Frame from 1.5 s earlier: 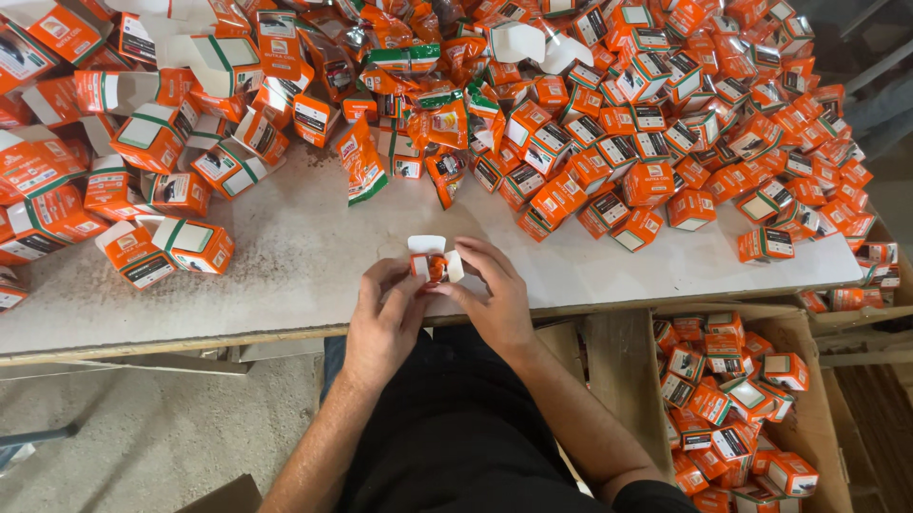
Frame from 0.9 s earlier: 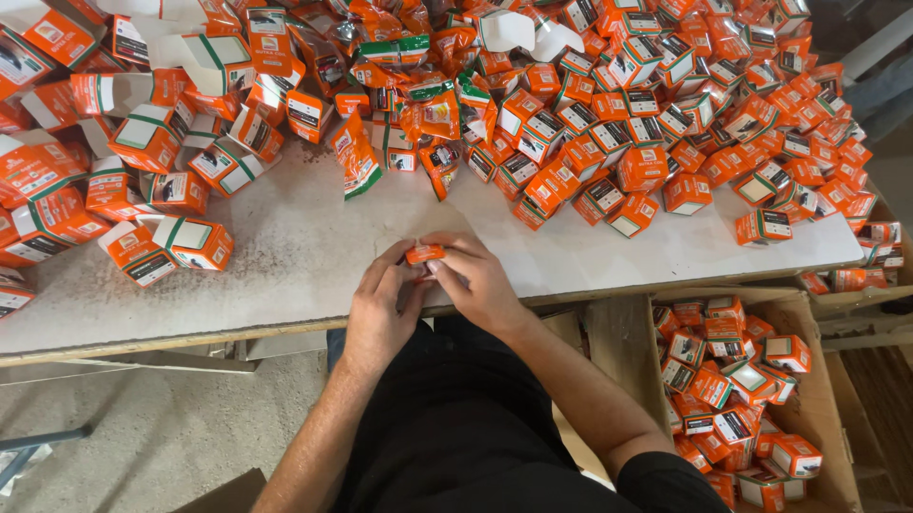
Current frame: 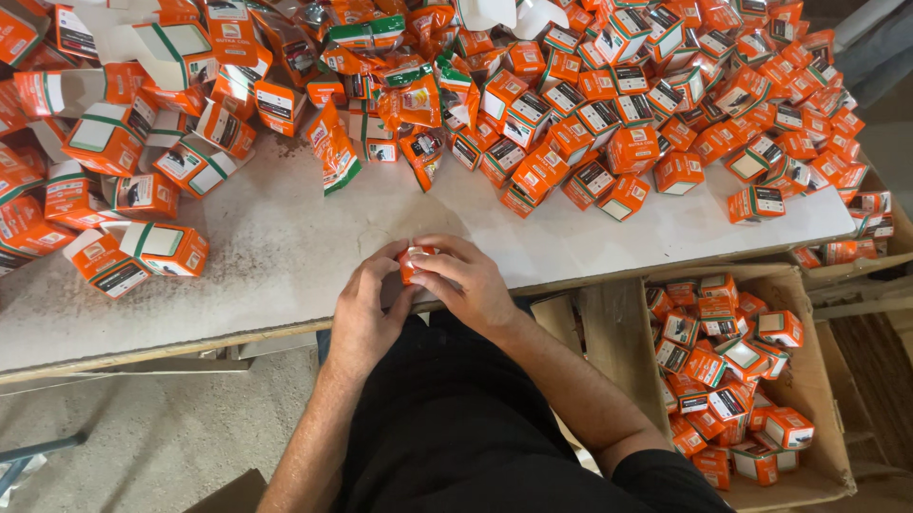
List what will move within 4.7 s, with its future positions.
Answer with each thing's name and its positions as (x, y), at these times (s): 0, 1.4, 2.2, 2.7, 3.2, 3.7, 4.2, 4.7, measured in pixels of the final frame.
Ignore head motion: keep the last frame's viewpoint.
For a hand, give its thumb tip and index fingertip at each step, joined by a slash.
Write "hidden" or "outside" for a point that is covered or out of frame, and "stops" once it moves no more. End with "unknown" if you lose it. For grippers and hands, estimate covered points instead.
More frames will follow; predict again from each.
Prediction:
small orange carton: (417, 264) (573, 191) stops
small orange carton: (379, 143) (362, 177) (430, 266) (434, 277) (425, 252) (420, 255) (426, 262) (431, 254)
orange and green plastic packet: (422, 157) (417, 193) (468, 257) (480, 249) (494, 240) (432, 258) (438, 265) (433, 257)
left hand: (415, 286)/(396, 263) (379, 183)/(361, 139) (434, 301)/(412, 267) (424, 309)/(415, 285) (433, 282)/(410, 227) (438, 286)/(419, 240) (438, 289)/(422, 260) (430, 287)/(421, 259)
right hand: (414, 278)/(411, 258) (412, 218)/(418, 169) (451, 259)/(452, 238) (451, 257)/(457, 252) (469, 266)/(493, 206) (445, 272)/(432, 248) (444, 274)/(434, 252) (440, 257)/(448, 233)

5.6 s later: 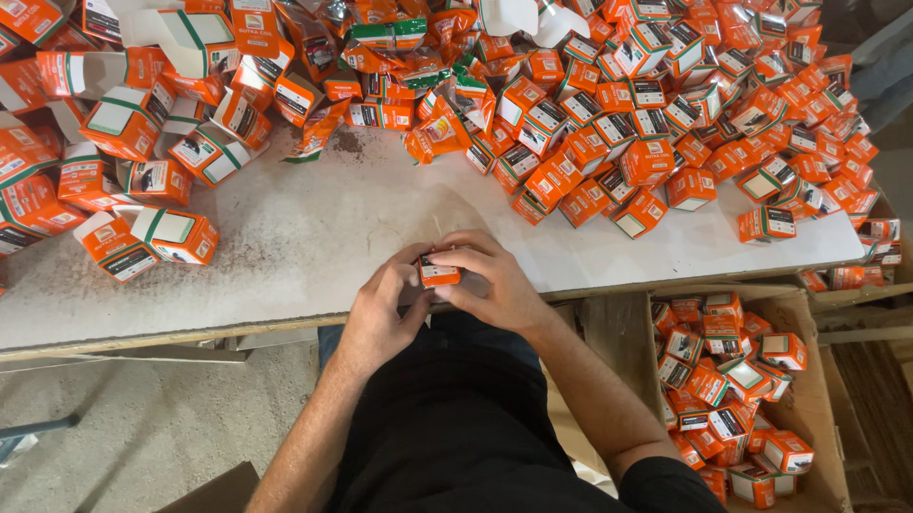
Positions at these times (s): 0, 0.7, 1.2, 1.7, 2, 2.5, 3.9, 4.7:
small orange carton: (439, 272) (437, 265) (530, 270) (561, 219) stops
small orange carton: (177, 235) (177, 235) (177, 235) (177, 235) (177, 235) (185, 229) (433, 255) (448, 249)
orange and green plastic packet: (320, 131) (320, 131) (320, 131) (358, 200) (437, 314) hidden (475, 256) (500, 271)
left hand: (429, 294)/(412, 278) (430, 294)/(429, 273) (342, 190)/(316, 149) (343, 195)/(334, 189) (426, 293)/(437, 287) (232, 237)/(196, 221) (405, 293)/(418, 264) (445, 280)/(436, 235)
right hand: (443, 289)/(436, 260) (436, 291)/(432, 267) (526, 284)/(524, 264) (544, 239)/(560, 218) (446, 338)/(437, 301) (429, 317)/(451, 299) (452, 247)/(455, 237) (486, 296)/(495, 245)

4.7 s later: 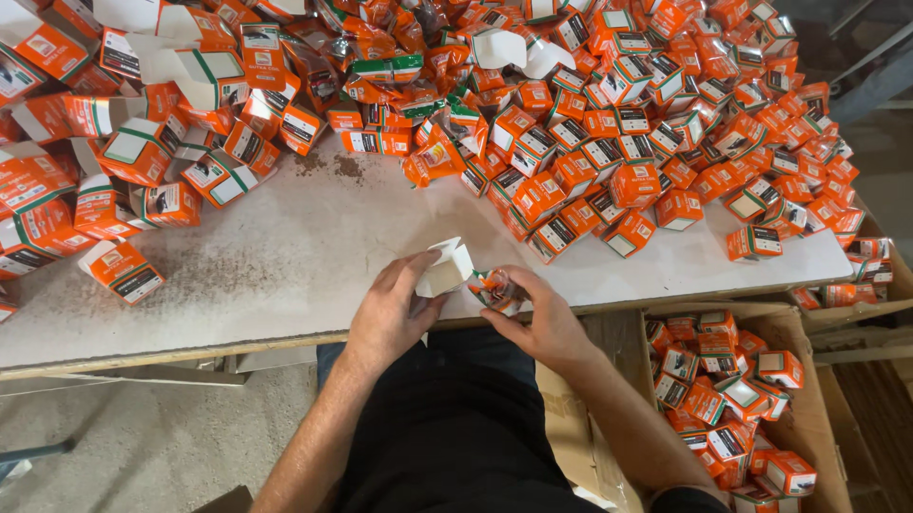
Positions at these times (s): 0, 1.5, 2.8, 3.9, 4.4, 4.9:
small orange carton: (444, 268) (444, 268) (443, 278) (610, 218) (607, 193) (607, 193)
orange and green plastic packet: (495, 289) (448, 275) hidden hidden hidden hidden
orange and green plastic packet: (434, 158) (434, 158) (434, 158) (434, 158) (450, 181) (438, 266)
left hand: (442, 299)/(432, 254) (446, 307)/(435, 264) (442, 298)/(417, 275) (427, 281)/(422, 254) (455, 197)/(450, 167) (395, 128)/(382, 119)
right hand: (482, 313)/(490, 264) (452, 284)/(454, 259) (453, 288)/(451, 258) (590, 239)/(608, 221) (467, 268)/(476, 227) (447, 277)/(436, 261)

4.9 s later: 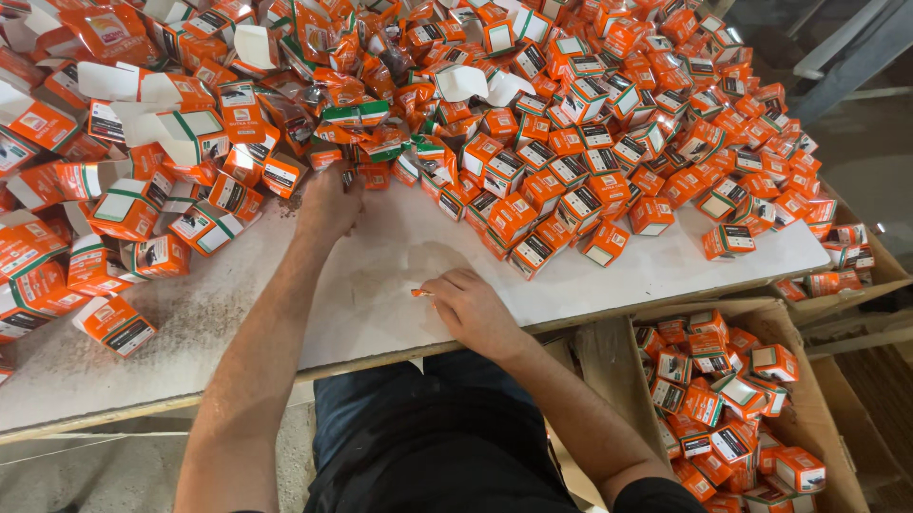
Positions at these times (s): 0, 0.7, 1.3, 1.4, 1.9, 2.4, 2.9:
small orange carton: (342, 177) (360, 268) (395, 306) (396, 309) (407, 292) (407, 303) (411, 296)
orange and green plastic packet: (424, 292) (457, 286) (446, 294) (445, 296) (436, 302) (415, 271) (412, 309)
left hand: (371, 165)/(359, 157) (338, 263)/(345, 254) (374, 347)/(387, 321) (378, 344)/(386, 325) (417, 321)/(392, 290) (416, 330)/(400, 275) (420, 331)/(410, 292)
right hand: (434, 303)/(422, 288) (434, 288)/(432, 260) (420, 303)/(414, 289) (421, 301)/(416, 287) (436, 328)/(433, 281) (444, 331)/(421, 296) (427, 314)/(416, 301)

